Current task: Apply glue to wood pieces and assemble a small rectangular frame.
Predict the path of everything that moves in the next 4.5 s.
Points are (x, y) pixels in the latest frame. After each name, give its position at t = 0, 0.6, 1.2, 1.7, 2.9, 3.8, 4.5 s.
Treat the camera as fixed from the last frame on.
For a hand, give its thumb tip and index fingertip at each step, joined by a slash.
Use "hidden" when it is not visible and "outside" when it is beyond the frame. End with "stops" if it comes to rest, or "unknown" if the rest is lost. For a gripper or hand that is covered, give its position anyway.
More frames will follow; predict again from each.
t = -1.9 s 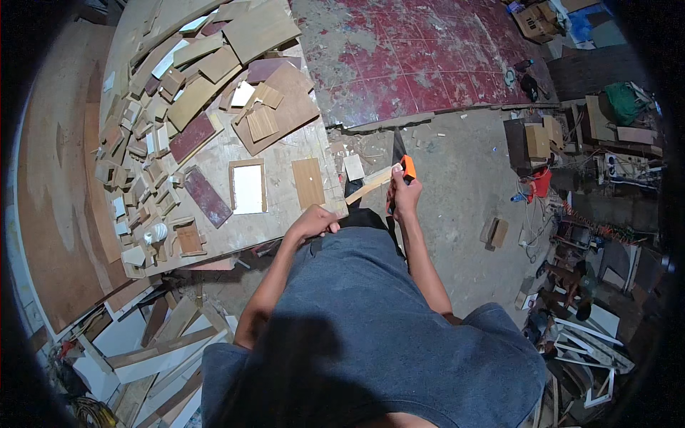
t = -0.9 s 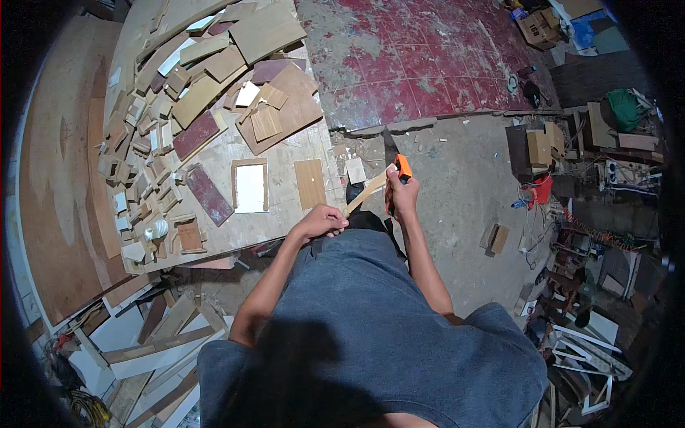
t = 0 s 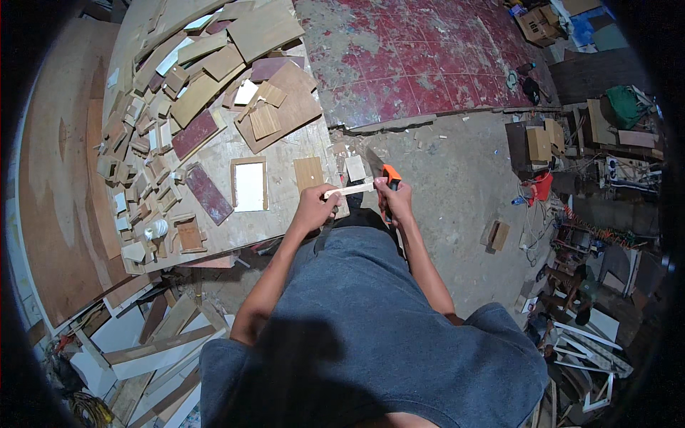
left hand: (338, 195)/(340, 195) (332, 201)/(330, 198) (352, 197)/(349, 192) (352, 195)/(349, 194) (313, 192)/(314, 192) (322, 191)/(324, 195) (315, 189)/(315, 199)
right hand: (378, 180)/(380, 184) (369, 186)/(375, 190) (362, 192)/(368, 196) (362, 192)/(369, 193) (377, 187)/(384, 192) stops

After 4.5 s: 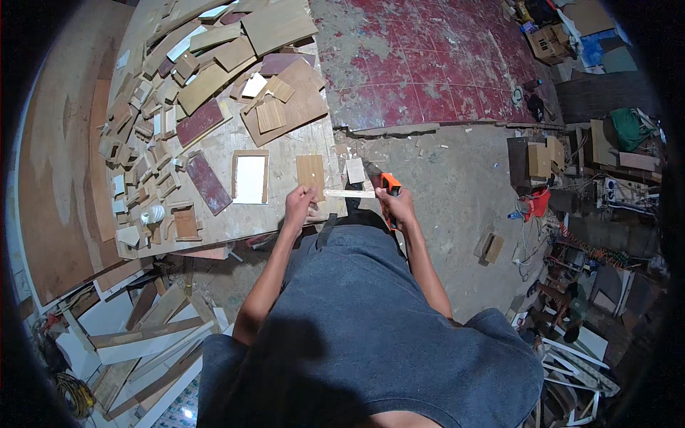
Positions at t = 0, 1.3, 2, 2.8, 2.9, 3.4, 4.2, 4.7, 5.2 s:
hand saw with orange handle: (382, 178) (374, 179) (369, 180) (367, 182) (367, 182) (365, 184) (364, 184) (364, 181) (364, 177)
thin wooden strip: (349, 194) (350, 208) (350, 208) (349, 209) (349, 209) (349, 209) (348, 211) (349, 205) (349, 200)
left hand: (315, 187)/(315, 196) (334, 209)/(329, 206) (341, 210)/(335, 210) (345, 208)/(345, 205) (345, 207)/(346, 204) (342, 209)/(342, 206) (344, 200)/(338, 197) (348, 206)/(345, 205) (342, 204)/(340, 202)
right hand: (378, 189)/(383, 197) (370, 198)/(375, 201) (366, 199)/(372, 201) (359, 201)/(365, 205) (360, 200)/(365, 204) (357, 202)/(363, 203) (357, 204)/(364, 206) (360, 201)/(366, 203) (364, 197)/(369, 201)

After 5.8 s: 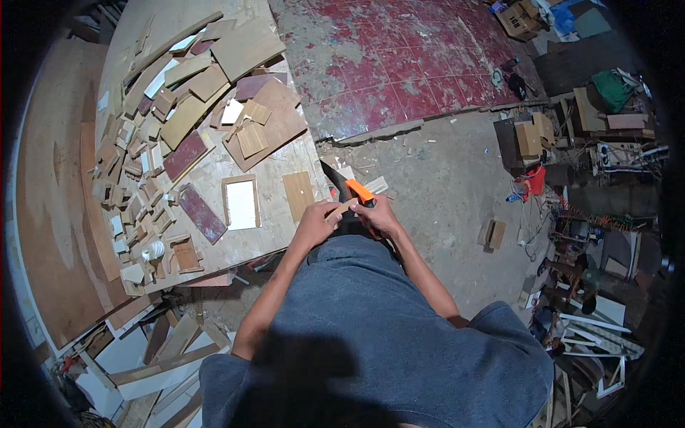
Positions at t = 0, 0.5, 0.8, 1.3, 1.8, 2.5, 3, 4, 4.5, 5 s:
hand saw with orange handle: (347, 184) (365, 175) (365, 159) (299, 147) (287, 147) stops
thin wooden strip: (341, 209) (328, 206) (295, 236) (260, 244) (256, 240) (258, 225) stops
left hand: (341, 215)/(342, 203) (322, 210)/(324, 207) (282, 221)/(281, 220) (258, 244)/(257, 244) (252, 243)/(251, 240) (251, 229)/(251, 228) (253, 228)/(253, 226) (241, 227)/(241, 228) stops
right hand: (354, 205)/(359, 209) (361, 196)/(364, 202) (361, 212)/(373, 215) (329, 213)/(332, 208) (321, 206)/(312, 195) (295, 218)/(291, 208) (276, 227)/(273, 220) (279, 218)/(279, 216) (277, 222)/(277, 218) (278, 224)/(278, 220)

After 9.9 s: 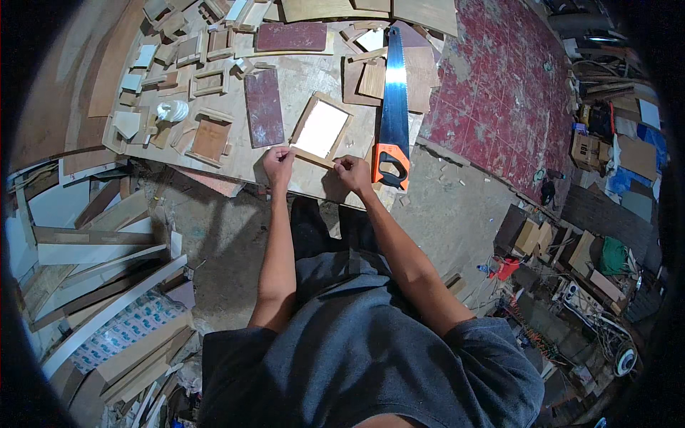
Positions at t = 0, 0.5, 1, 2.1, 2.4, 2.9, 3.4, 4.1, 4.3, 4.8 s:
thin wooden strip: (312, 158) (311, 155) (311, 156) (341, 209) (363, 216) (376, 215) (327, 181) (324, 223) (326, 231) (324, 213)
left hand: (293, 149)/(289, 149) (290, 147)/(286, 146) (289, 147)/(285, 147) (343, 209)/(341, 207) (366, 219)/(361, 214) (380, 218)/(375, 213) (331, 183)/(329, 179) (327, 226)/(328, 223) (326, 235)/(327, 231) (324, 220)/(320, 219)
right hand: (336, 165)/(337, 163) (333, 162)/(336, 161) (334, 163)/(336, 163) (361, 212)/(363, 205) (379, 219)/(381, 213) (394, 221)/(395, 215) (337, 184)/(338, 182) (337, 223)/(334, 226) (335, 234)/(332, 236) (338, 223)/(336, 218)

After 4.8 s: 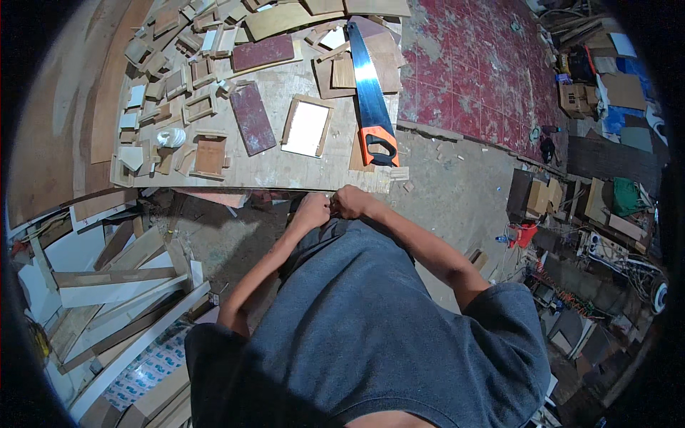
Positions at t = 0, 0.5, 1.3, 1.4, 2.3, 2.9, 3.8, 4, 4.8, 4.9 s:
thin wooden strip: (326, 202) (336, 197) (328, 183) (328, 182) (304, 155) (300, 154) (303, 155) stops
left hand: (327, 208)/(324, 209) (332, 199)/(330, 200) (332, 186)/(332, 181) (330, 184)/(331, 178) (288, 155)/(285, 155) (286, 153)/(281, 155) (292, 153)/(280, 149) (290, 152)/(280, 148) (286, 149)/(281, 150) (289, 147)/(284, 148)
right hand: (341, 210)/(339, 206) (345, 204)/(347, 201) (353, 159)/(347, 154) (345, 173)/(338, 168) (324, 156)/(325, 155) (323, 159)/(324, 156) (323, 159)/(325, 157) (324, 158)/(325, 156) stops

